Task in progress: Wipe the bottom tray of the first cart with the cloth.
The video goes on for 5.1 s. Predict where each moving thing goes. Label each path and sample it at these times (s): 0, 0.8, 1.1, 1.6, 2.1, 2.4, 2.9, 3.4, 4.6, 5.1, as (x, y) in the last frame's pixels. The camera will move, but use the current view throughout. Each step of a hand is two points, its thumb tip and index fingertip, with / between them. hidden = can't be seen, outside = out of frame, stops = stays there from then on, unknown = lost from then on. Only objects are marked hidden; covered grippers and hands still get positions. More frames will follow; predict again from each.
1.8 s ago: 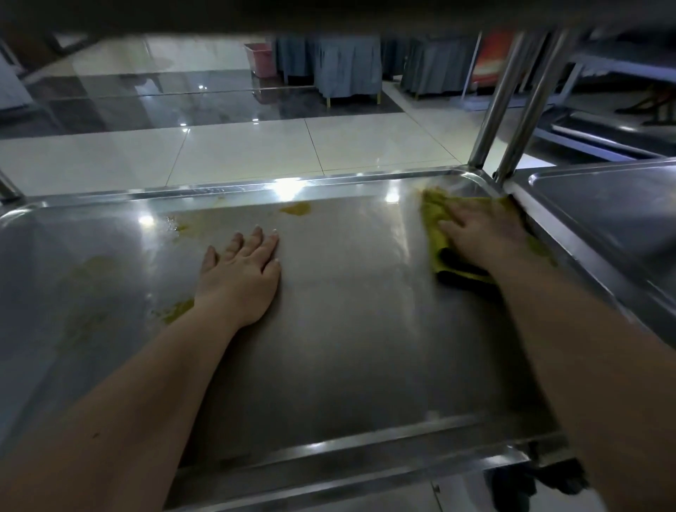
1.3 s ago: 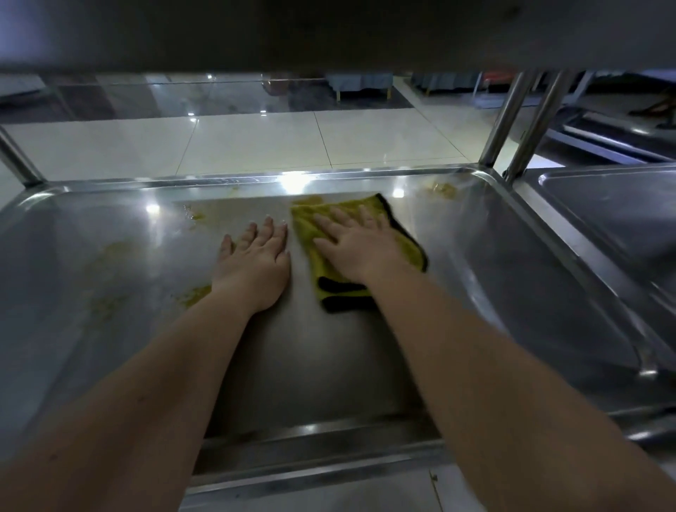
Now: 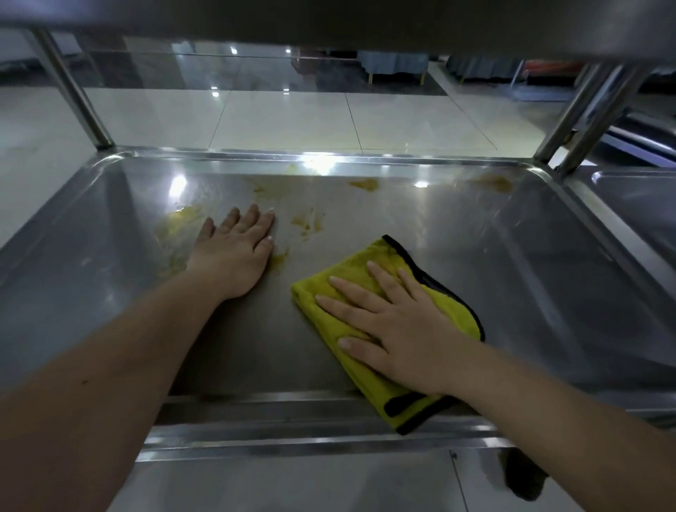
yellow cloth with black edging: (386, 327) (388, 339) (392, 338) (426, 228) (477, 227) (451, 284) (490, 345) (525, 240) (639, 330) (355, 308)
left hand: (268, 234)/(269, 205) (282, 239)/(277, 208) (319, 238)/(323, 209) (330, 248)/(327, 215) (333, 252)/(328, 218) (337, 252)/(329, 216) (415, 243)/(415, 215) (426, 248)/(419, 215) (407, 233)/(414, 208) (340, 226)/(348, 205)
right hand: (342, 340)/(319, 293) (350, 366)/(314, 326) (348, 366)/(314, 323) (383, 221)/(378, 195) (444, 224)/(438, 193) (407, 280)/(392, 240) (459, 367)/(419, 324) (486, 225)/(479, 198) (584, 311)/(575, 273) (284, 296)/(293, 262)

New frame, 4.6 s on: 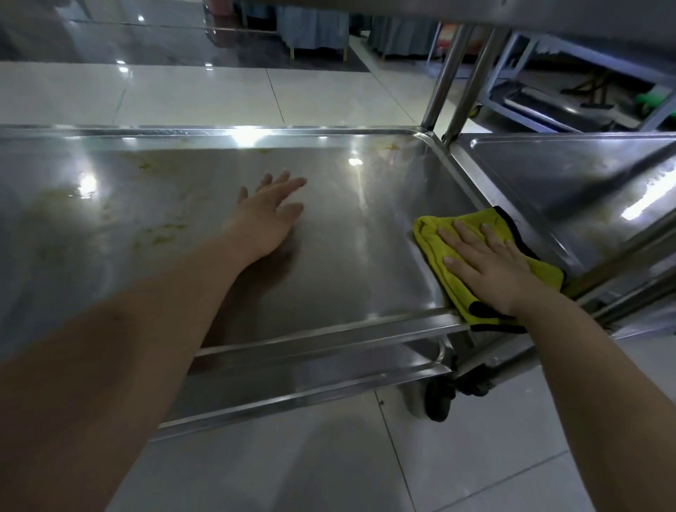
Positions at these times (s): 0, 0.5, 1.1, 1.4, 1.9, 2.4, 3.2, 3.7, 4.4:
yellow cloth with black edging: (486, 266) (248, 276) (150, 254) (142, 250) (246, 216) (141, 208) (158, 190) (165, 196) (58, 203)
left hand: (296, 201)/(304, 178) (222, 198)/(233, 177) (183, 225)/(173, 192) (176, 225)/(170, 195) (279, 203)/(278, 171) (173, 187)/(163, 157) (194, 181)/(187, 151) (206, 187)/(198, 157) (99, 187)/(85, 155)
right hand: (447, 256)/(442, 225) (166, 271)/(179, 238) (281, 235)/(286, 207) (264, 213)/(277, 184) (261, 200)/(285, 173) (227, 195)/(242, 167) (237, 193)/(248, 167) (229, 199)/(239, 171) (150, 191)/(166, 162)

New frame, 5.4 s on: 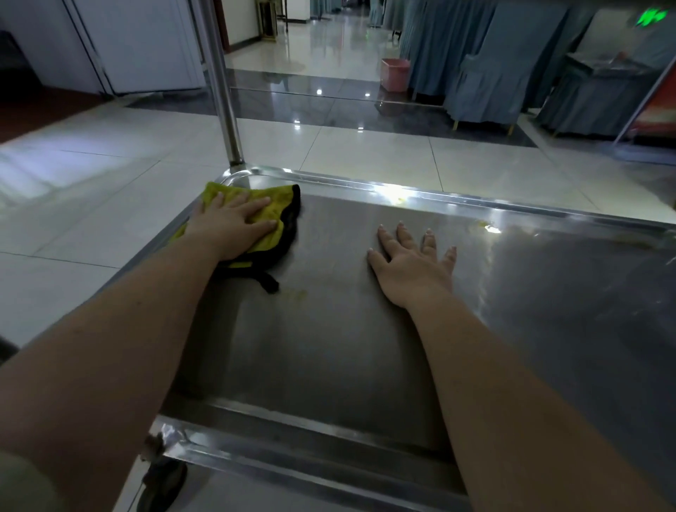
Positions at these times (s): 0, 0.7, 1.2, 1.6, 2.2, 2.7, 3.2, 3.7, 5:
yellow cloth with black edging: (243, 226) (243, 234) (311, 295) (315, 297) (184, 323) (205, 351) (339, 388) (342, 374) hidden
left hand: (275, 222)/(268, 197) (275, 228)/(270, 201) (355, 294)/(354, 253) (372, 308)/(372, 265) (243, 319)/(240, 272) (259, 355)/(251, 298) (409, 399)/(391, 330) (312, 315)/(299, 271) unknown
right hand: (372, 247)/(383, 222) (378, 251)/(386, 227) (377, 259)/(382, 237) (389, 324)/(395, 286) (389, 332)/(397, 292) (398, 330)/(400, 293) (408, 338)/(409, 299) (381, 312)/(390, 284) unknown

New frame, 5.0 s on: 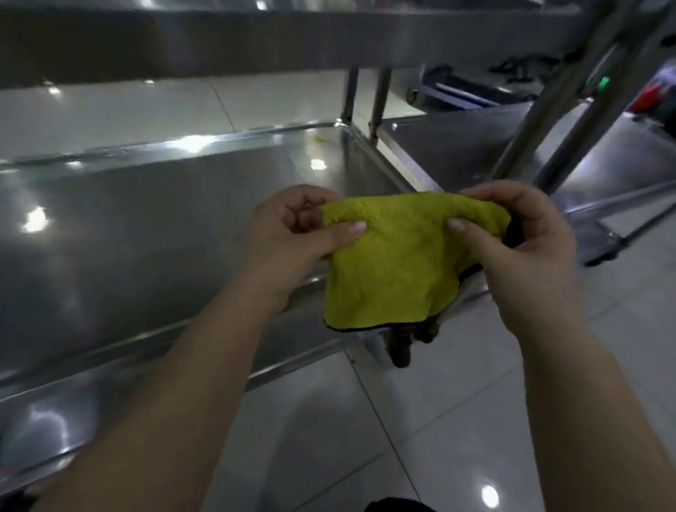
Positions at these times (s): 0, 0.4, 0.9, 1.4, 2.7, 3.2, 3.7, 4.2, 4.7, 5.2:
yellow cloth with black edging: (404, 257) (375, 371) (354, 356) (359, 319) (310, 301) (355, 269) (329, 270) (283, 286) (341, 304) (300, 323)
left hand: (359, 232)/(341, 208) (390, 358)/(387, 342) (334, 375)/(332, 361) (305, 323)/(304, 305) (269, 311)/(260, 289) (266, 307)/(258, 289) (263, 308)/(255, 290) (259, 312)/(247, 293) (263, 311)/(254, 292) (201, 331)/(197, 310)
right hand: (452, 219)/(473, 194) (394, 373)/(395, 346) (360, 338)/(363, 337) (337, 309)/(360, 292) (278, 307)/(271, 288) (326, 270)/(327, 254) (301, 271)/(299, 255) (248, 294)/(241, 280) (310, 303)/(310, 283) (268, 327)/(266, 306)

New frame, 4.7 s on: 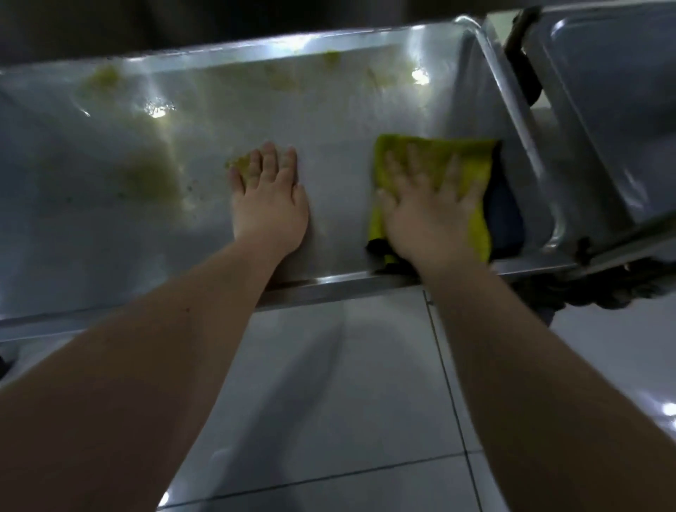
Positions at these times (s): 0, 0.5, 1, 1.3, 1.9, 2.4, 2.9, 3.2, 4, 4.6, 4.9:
yellow cloth with black edging: (444, 201) (354, 218) (349, 196) (269, 210) (230, 203) (336, 164) (348, 136) (218, 157) (233, 213) (315, 206) (137, 242)
left hand: (295, 183)/(285, 146) (182, 192)/(181, 155) (175, 205)/(174, 168) (171, 205)/(174, 171) (160, 208)/(135, 158) (182, 198)/(178, 161) (179, 199)/(174, 161) (173, 200)/(154, 161) (116, 206)/(112, 165) (91, 232)/(85, 194) (50, 219)/(42, 182)
right hand: (382, 184)/(392, 146) (294, 211)/(298, 172) (292, 180)/(304, 141) (218, 211)/(215, 171) (159, 217)/(153, 179) (270, 162)/(301, 127) (291, 135)/(314, 107) (172, 160)/(167, 128) (186, 226)/(186, 183) (264, 205)/(288, 167) (71, 268)/(84, 217)

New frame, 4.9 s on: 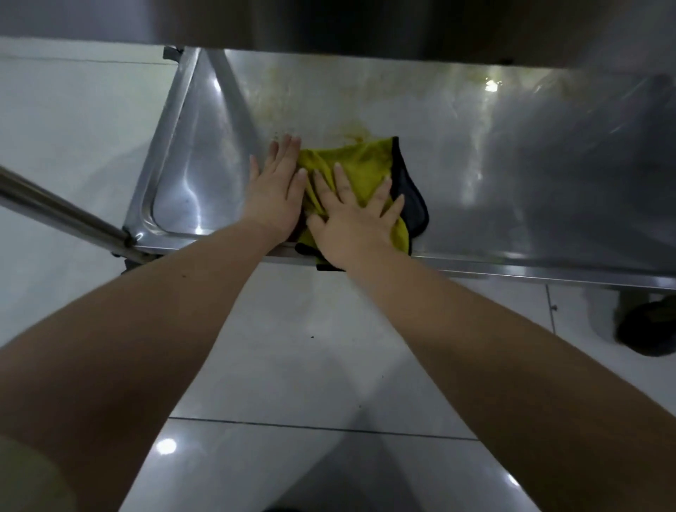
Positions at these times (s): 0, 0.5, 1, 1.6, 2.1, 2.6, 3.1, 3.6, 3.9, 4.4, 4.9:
yellow cloth with black edging: (357, 198) (341, 195) (378, 160) (311, 138) (329, 125) (300, 123) (364, 155) (249, 158) (256, 162) (233, 170) (293, 192)
left hand: (297, 165)/(292, 132) (388, 202)/(380, 161) (423, 166)/(424, 134) (353, 145)/(344, 113) (379, 124)/(363, 95) (337, 128)/(326, 97) (407, 165)/(408, 133) (281, 165)/(270, 134) (294, 172)/(283, 140) (261, 182)/(253, 148) (328, 208)/(327, 168)
right hand: (305, 209)/(317, 168) (417, 192)/(421, 162) (416, 196)/(433, 158) (408, 169)/(423, 136) (409, 168)/(422, 133) (410, 167)/(431, 132) (414, 168)/(431, 132) (370, 172)/(383, 137) (322, 198)/(328, 158) (341, 184)/(360, 151) (346, 191)/(362, 153)

